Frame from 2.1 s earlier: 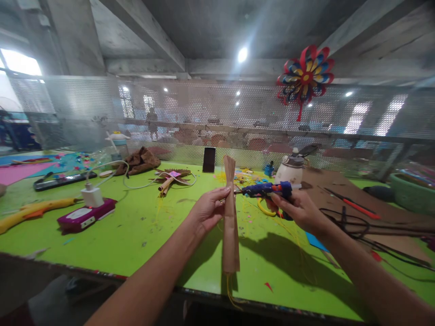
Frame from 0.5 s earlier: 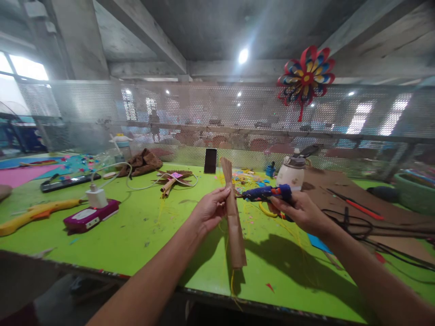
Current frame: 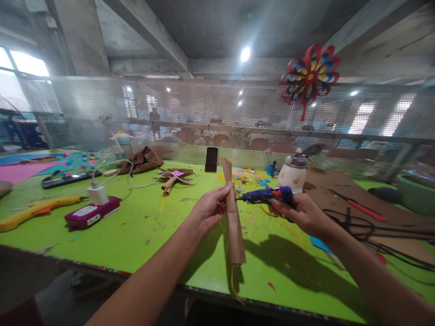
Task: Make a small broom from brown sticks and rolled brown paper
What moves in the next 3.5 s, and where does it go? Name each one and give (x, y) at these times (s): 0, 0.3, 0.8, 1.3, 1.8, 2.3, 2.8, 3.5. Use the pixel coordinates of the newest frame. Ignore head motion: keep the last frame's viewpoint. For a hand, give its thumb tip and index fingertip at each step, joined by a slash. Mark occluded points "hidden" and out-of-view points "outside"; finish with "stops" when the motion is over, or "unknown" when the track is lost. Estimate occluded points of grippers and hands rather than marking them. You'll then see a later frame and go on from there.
right hand: (273, 204)/(275, 215) (273, 204)/(276, 215) (275, 199)/(275, 210) (276, 202)/(279, 217) (276, 202)/(284, 218) (277, 201)/(279, 215) (274, 198)/(273, 208) (274, 202)/(276, 213)

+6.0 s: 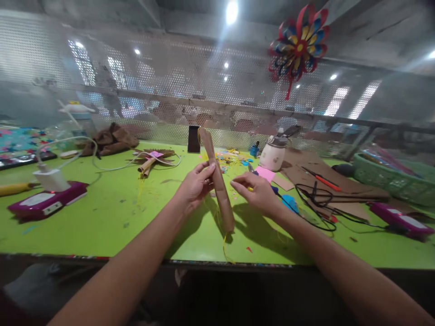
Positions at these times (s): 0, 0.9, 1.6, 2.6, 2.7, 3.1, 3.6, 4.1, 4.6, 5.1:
rolled brown paper tube with yellow string: (218, 179) (216, 167) (218, 169) (213, 171) (213, 170) (216, 169) (212, 173) (207, 184) (210, 186) (214, 185)
left hand: (219, 166)/(217, 164) (219, 167)/(215, 164) (220, 168)/(213, 167) (217, 168)/(216, 164) (216, 166)/(216, 163) (214, 163)/(217, 161) (210, 165)/(211, 164) (204, 165)/(205, 167) (207, 168)/(208, 170) (212, 169)/(215, 172)
right hand: (234, 184)/(233, 186) (226, 195)/(224, 187) (228, 195)/(223, 188) (226, 196)/(220, 192) (225, 196)/(219, 192) (224, 191)/(226, 199) (216, 194)/(216, 198) (204, 194)/(203, 199) (210, 193)/(208, 200) (213, 192)/(210, 197)

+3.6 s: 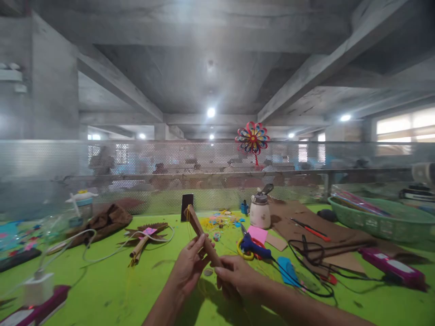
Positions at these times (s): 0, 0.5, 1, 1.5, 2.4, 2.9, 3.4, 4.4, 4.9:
rolled brown paper tube with yellow string: (208, 246) (205, 260) (208, 262) (211, 260) (215, 255) (215, 254) (213, 255) (211, 249) (208, 251)
left hand: (205, 239)/(207, 237) (200, 239)/(202, 241) (204, 241)/(205, 244) (208, 242)/(211, 245) (215, 244)/(214, 244) (213, 242)/(213, 241) (211, 240)/(212, 240) (216, 245)/(216, 245) (210, 242)/(210, 242)
right hand: (213, 271)/(215, 276) (202, 273)/(202, 280) (208, 271)/(207, 281) (210, 269)/(209, 276) (213, 267)/(213, 274) (212, 268)/(212, 275) (213, 271)/(213, 278) (216, 278)/(213, 267) (215, 264)/(214, 279)

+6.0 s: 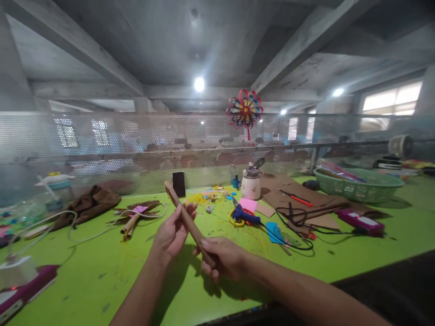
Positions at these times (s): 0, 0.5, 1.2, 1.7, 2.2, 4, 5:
rolled brown paper tube with yellow string: (190, 225) (185, 227) (197, 213) (201, 215) (199, 219) (197, 212) (205, 204)
left hand: (182, 209)/(186, 204) (179, 210)/(181, 206) (198, 214)/(200, 215) (204, 214)/(208, 214) (201, 215)/(205, 212) (205, 208)/(202, 207) (208, 202)/(210, 203)
right hand: (202, 239)/(196, 255) (200, 241)/(191, 259) (208, 226)/(201, 246) (208, 230)/(203, 245) (202, 240)/(208, 252) (195, 227)/(204, 244) (214, 215)/(205, 236)

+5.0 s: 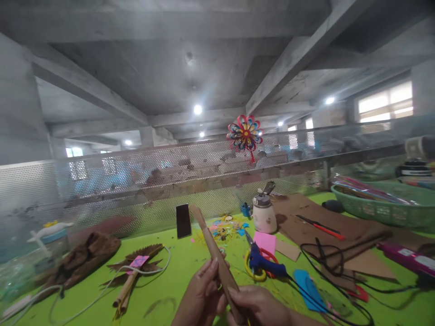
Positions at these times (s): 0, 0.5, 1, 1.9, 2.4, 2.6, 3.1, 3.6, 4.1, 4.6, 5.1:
rolled brown paper tube with yellow string: (219, 263) (218, 265) (215, 275) (231, 275) (231, 280) (232, 283) (231, 283) (232, 277) (233, 275) (235, 274) (236, 272)
left hand: (223, 262)/(225, 258) (227, 265)/(226, 259) (224, 270)/(219, 260) (243, 285)/(238, 274) (247, 312)/(239, 276) (248, 315)/(240, 279) (243, 296)/(238, 280) (237, 293)/(241, 290) (240, 287)/(239, 280) (247, 296)/(242, 280) (246, 303)/(243, 289)

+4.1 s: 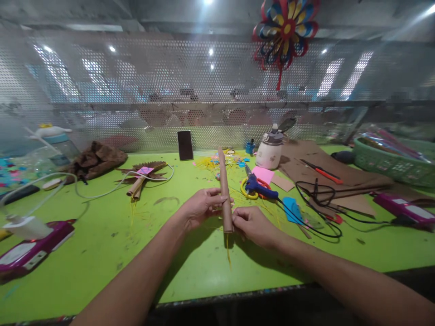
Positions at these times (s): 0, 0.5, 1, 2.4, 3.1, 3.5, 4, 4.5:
blue hot glue gun: (259, 187) (259, 187) (259, 187) (264, 170) (252, 187) (252, 186) (253, 183) (254, 182)
left hand: (230, 199)/(229, 195) (236, 205)/(232, 195) (233, 209)/(231, 200) (226, 203)/(225, 196) (228, 203)/(227, 196) stops
right hand: (234, 221)/(240, 231) (235, 220)/(239, 229) (237, 217)/(242, 227) (264, 181)/(260, 177) (259, 195)/(259, 204) (258, 193)/(259, 202) (259, 191)/(262, 199) (259, 191)/(262, 197)

